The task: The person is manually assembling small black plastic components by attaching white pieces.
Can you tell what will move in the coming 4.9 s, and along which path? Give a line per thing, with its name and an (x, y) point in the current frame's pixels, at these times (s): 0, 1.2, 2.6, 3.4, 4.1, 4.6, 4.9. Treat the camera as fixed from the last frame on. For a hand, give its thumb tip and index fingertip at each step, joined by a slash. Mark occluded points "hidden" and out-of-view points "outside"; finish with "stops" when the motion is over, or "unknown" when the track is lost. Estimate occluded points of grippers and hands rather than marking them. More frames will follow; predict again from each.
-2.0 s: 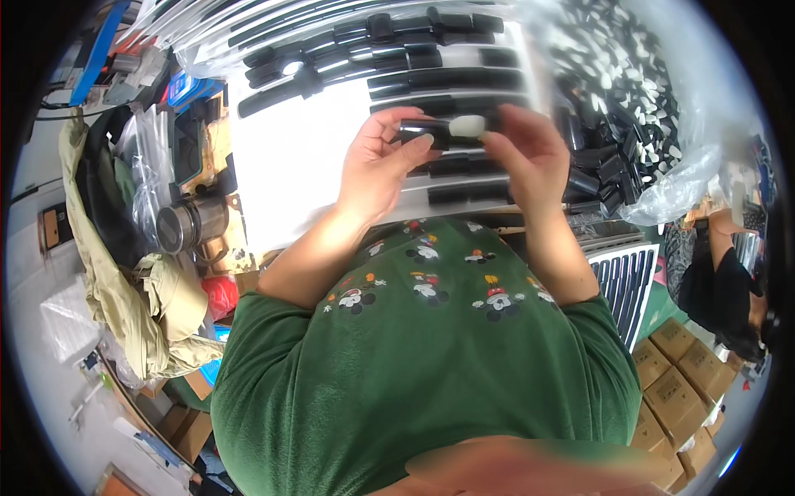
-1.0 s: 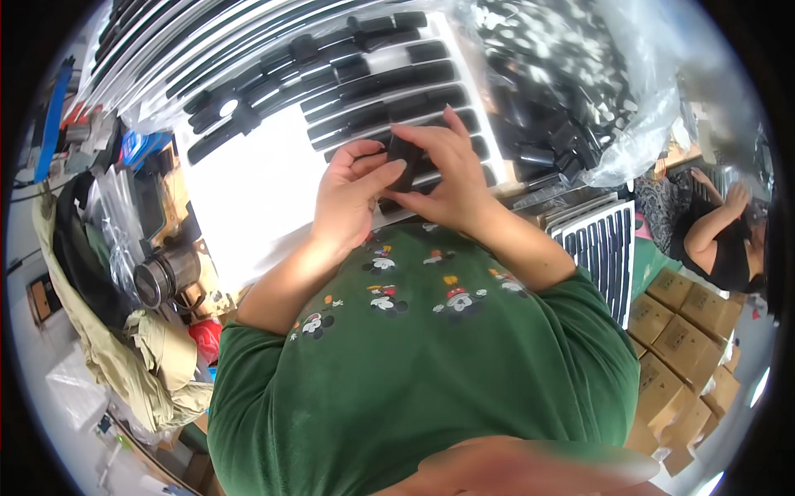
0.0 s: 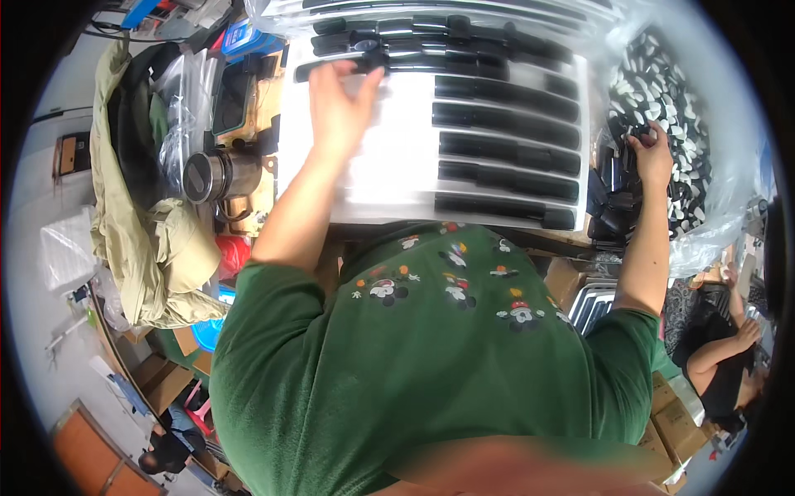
glossy black plastic cap: (370, 60) (502, 181) hidden (411, 198) stops
white brush head with black base: (641, 131) (510, 161) hidden hidden hidden hidden hidden
glossy black plastic cap: hidden hidden (474, 139) (405, 159) (410, 172) stops
glossy black plastic cap: hidden hidden hidden hidden (413, 64) (500, 138) (519, 153)
white brush head with black base: hidden hidden hidden hidden (649, 135) (535, 127) (535, 135)
left hand: (380, 77)/(349, 66) (495, 180)/(485, 146) (473, 152)/(469, 128) (392, 169)/(393, 150) (421, 77)/(421, 54) (484, 152)/(492, 128) (503, 165)/(509, 145)
right hand: (632, 137)/(648, 125) (487, 193)/(511, 144) (511, 139)/(521, 111) (629, 114)/(630, 105) (649, 135)/(653, 133) (551, 138)/(557, 115) (512, 171)/(542, 124)

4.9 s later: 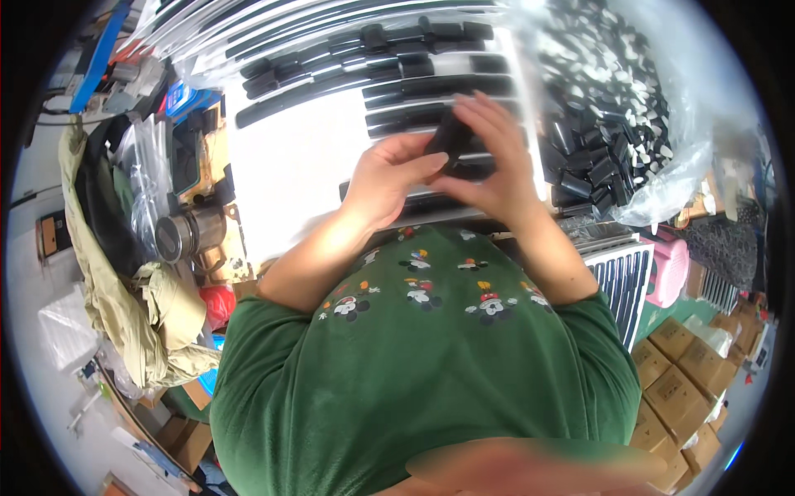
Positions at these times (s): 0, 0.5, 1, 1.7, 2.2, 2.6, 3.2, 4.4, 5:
glossy black plastic cap: (445, 145) (351, 142) (348, 155) stops
glossy black plastic cap: hidden hidden (311, 82) (413, 135) (384, 122) (337, 132) hidden hidden (348, 131)
white brush head with black base: hidden hidden (582, 95) (431, 128) hidden hidden hidden hidden hidden
glossy black plastic cap: hidden hidden hidden hidden hidden hidden (359, 66) (333, 111) (343, 106)
white brush head with black base: hidden hidden hidden hidden hidden (573, 71) (526, 78) hidden hidden
left hand: (436, 161)/(440, 140) (341, 164)/(339, 144) (319, 91)/(309, 68) (419, 151)/(420, 121) (377, 140)/(366, 118) (325, 133)/(321, 122) (369, 77)/(363, 60) (328, 112)/(304, 94) (340, 77)/(320, 68)
right hand: (447, 164)/(461, 109) (558, 83)/(562, 75) (580, 97)/(584, 82) (427, 146)/(435, 108) (445, 170)/(459, 94) (569, 70)/(577, 65) (527, 103)/(526, 69) (532, 130)/(540, 103) (587, 84)/(590, 74)

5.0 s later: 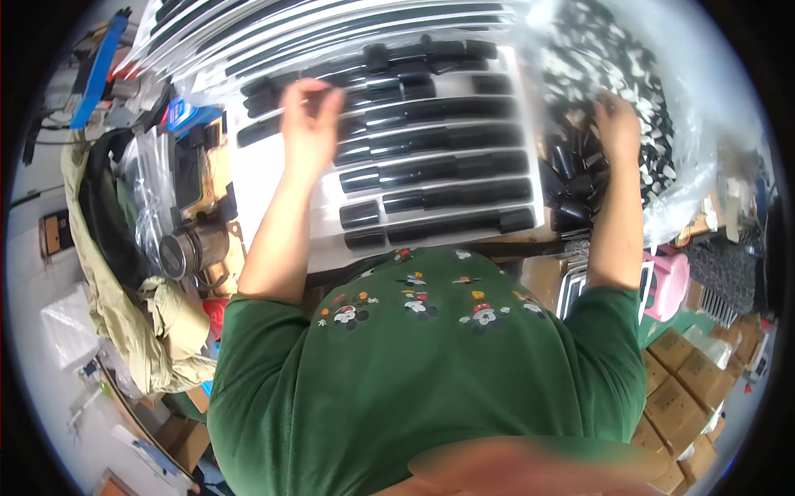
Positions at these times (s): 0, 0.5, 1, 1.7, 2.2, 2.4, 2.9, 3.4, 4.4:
glossy black plastic cap: (319, 99) (415, 173) (307, 141) stops
white brush head with black base: (602, 102) (416, 151) hidden hidden hidden hidden hidden hidden hidden
glossy black plastic cap: hidden hidden hidden (255, 103) (402, 157) (415, 162) (419, 173) (277, 145) hidden
white brush head with black base: hidden hidden hidden (599, 86) (422, 145) (440, 145) (417, 153) hidden hidden
left hand: (342, 98)/(322, 87) (424, 191)/(406, 144) (323, 149)/(317, 131) (268, 109)/(256, 93) (414, 171)/(413, 141) (420, 180)/(408, 137) (413, 169)/(412, 145) (275, 145)/(266, 132) (303, 121)/(301, 108)
right hand: (592, 103)/(596, 92) (433, 202)/(422, 149) (463, 165)/(480, 105) (598, 94)/(595, 71) (446, 145)/(441, 122) (458, 146)/(454, 123) (409, 201)/(406, 141) (554, 123)/(566, 93) (517, 116)/(519, 98)

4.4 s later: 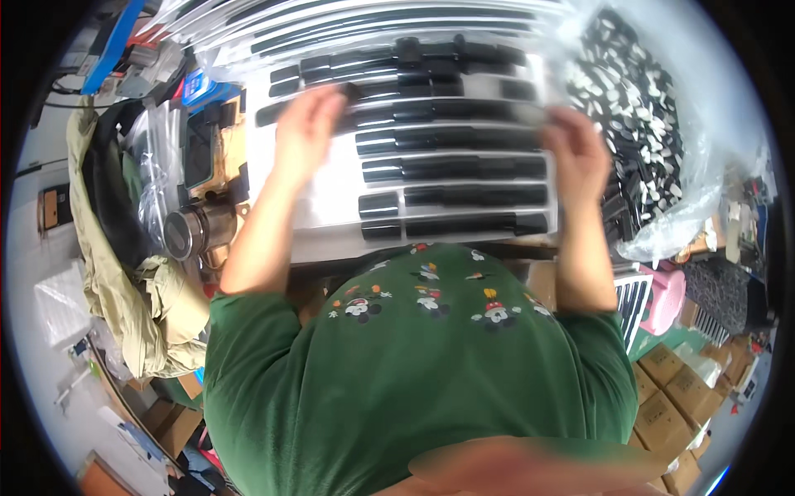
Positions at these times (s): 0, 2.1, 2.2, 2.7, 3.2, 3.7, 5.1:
glossy black plastic cap: (344, 94) (272, 143) stops
glossy black plastic cap: hidden (287, 84) (283, 86) (268, 85) (461, 160) (492, 191) (490, 197)
glossy black plastic cap: hidden hidden hidden (255, 85) (441, 160) (457, 169) (489, 187)
white brush head with black base: hidden hidden hidden (610, 98) (515, 151) (508, 171) hidden
left hand: (333, 103)/(332, 90) (288, 97)/(284, 68) (286, 99)/(281, 71) (277, 96)/(264, 80) (475, 171)/(468, 154) (482, 187)/(472, 160) (513, 215)/(501, 190)
right hand: (550, 126)/(553, 109) (599, 167)/(599, 151) (603, 166)/(603, 151) (609, 112)/(605, 104) (529, 152)/(529, 132) (488, 217)/(510, 159) (512, 172)/(525, 151)

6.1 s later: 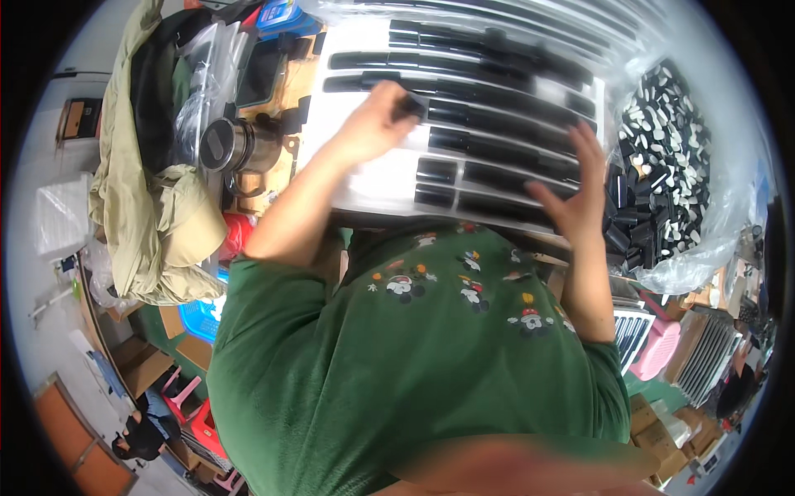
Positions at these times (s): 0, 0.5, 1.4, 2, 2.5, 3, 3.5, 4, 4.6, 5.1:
glossy black plastic cap: (414, 107) (389, 109) hidden hidden hidden hidden hidden hidden hidden hidden
glossy black plastic cap: (400, 112) (344, 107) hidden hidden hidden hidden hidden hidden hidden hidden
glossy black plastic cap: hidden hidden (504, 42) (515, 70) (541, 170) (578, 193) (573, 201) (582, 187) (559, 153) hidden
glossy black plastic cap: hidden hidden hidden (488, 46) (522, 144) (533, 159) (550, 172) (549, 158) (529, 141) (532, 158)
white brush head with black base: hidden hidden hidden (631, 116) (582, 168) (592, 187) (583, 185) (596, 169) hidden hidden
white brush head with black base: hidden hidden hidden hidden hidden hidden hidden hidden (638, 162) (580, 172)
left hand: (415, 125)/(406, 102) (350, 121)/(337, 113) (485, 45)/(500, 34) (512, 64)/(499, 49) (535, 168)/(537, 152) (546, 185)/(546, 164) (563, 192)/(557, 181) (566, 186)/(562, 165) (543, 161)/(539, 145) (545, 179)/(551, 157)
right hand: (537, 183)/(571, 130) (608, 184)/(634, 158) (644, 214)/(653, 203) (629, 126)/(631, 123) (580, 174)/(591, 153) (569, 209)/(598, 178) (558, 205)/(594, 174) (558, 188)/(601, 156) (637, 167)/(644, 172) (567, 177)/(579, 168)

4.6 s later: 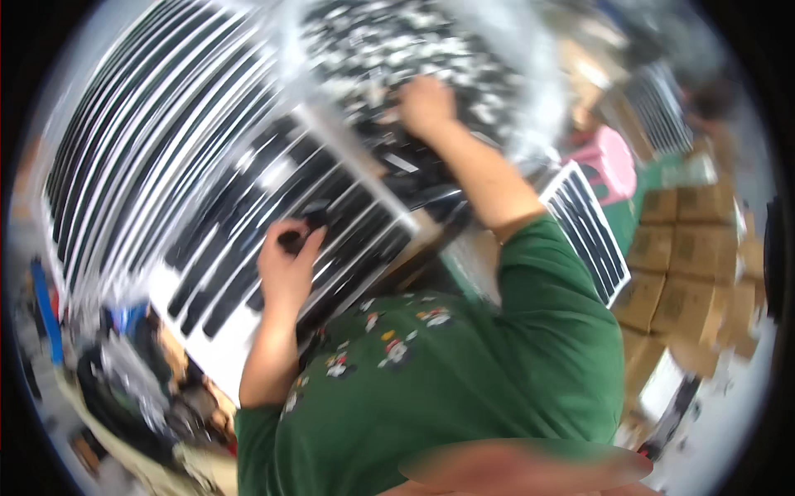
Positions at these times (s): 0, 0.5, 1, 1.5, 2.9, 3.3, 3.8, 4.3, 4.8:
glossy black plastic cap: (316, 217) hidden hidden hidden (256, 368) (239, 329) (243, 318) (245, 314) hidden
glossy black plastic cap: (291, 241) (303, 251) (306, 261) (289, 294) (219, 347) (222, 344) (221, 348) (215, 316) hidden
white brush head with black base: (400, 102) (319, 235) hidden hidden hidden hidden hidden hidden hidden
left hand: (316, 235)/(300, 232) (328, 247)/(315, 229) (335, 264)/(324, 242) (319, 296)/(307, 278) (223, 346)/(212, 349) (216, 346)/(210, 350) (221, 344)/(207, 345) (219, 309)/(204, 308) (249, 193)/(235, 186)
right hand: (403, 107)/(414, 100) (317, 252)/(314, 236) (326, 279)/(291, 256) (305, 314)/(259, 298) (269, 344)/(242, 354) (254, 321)/(250, 316) (257, 317)/(243, 309) (287, 251)/(274, 235) (395, 105)/(394, 99)

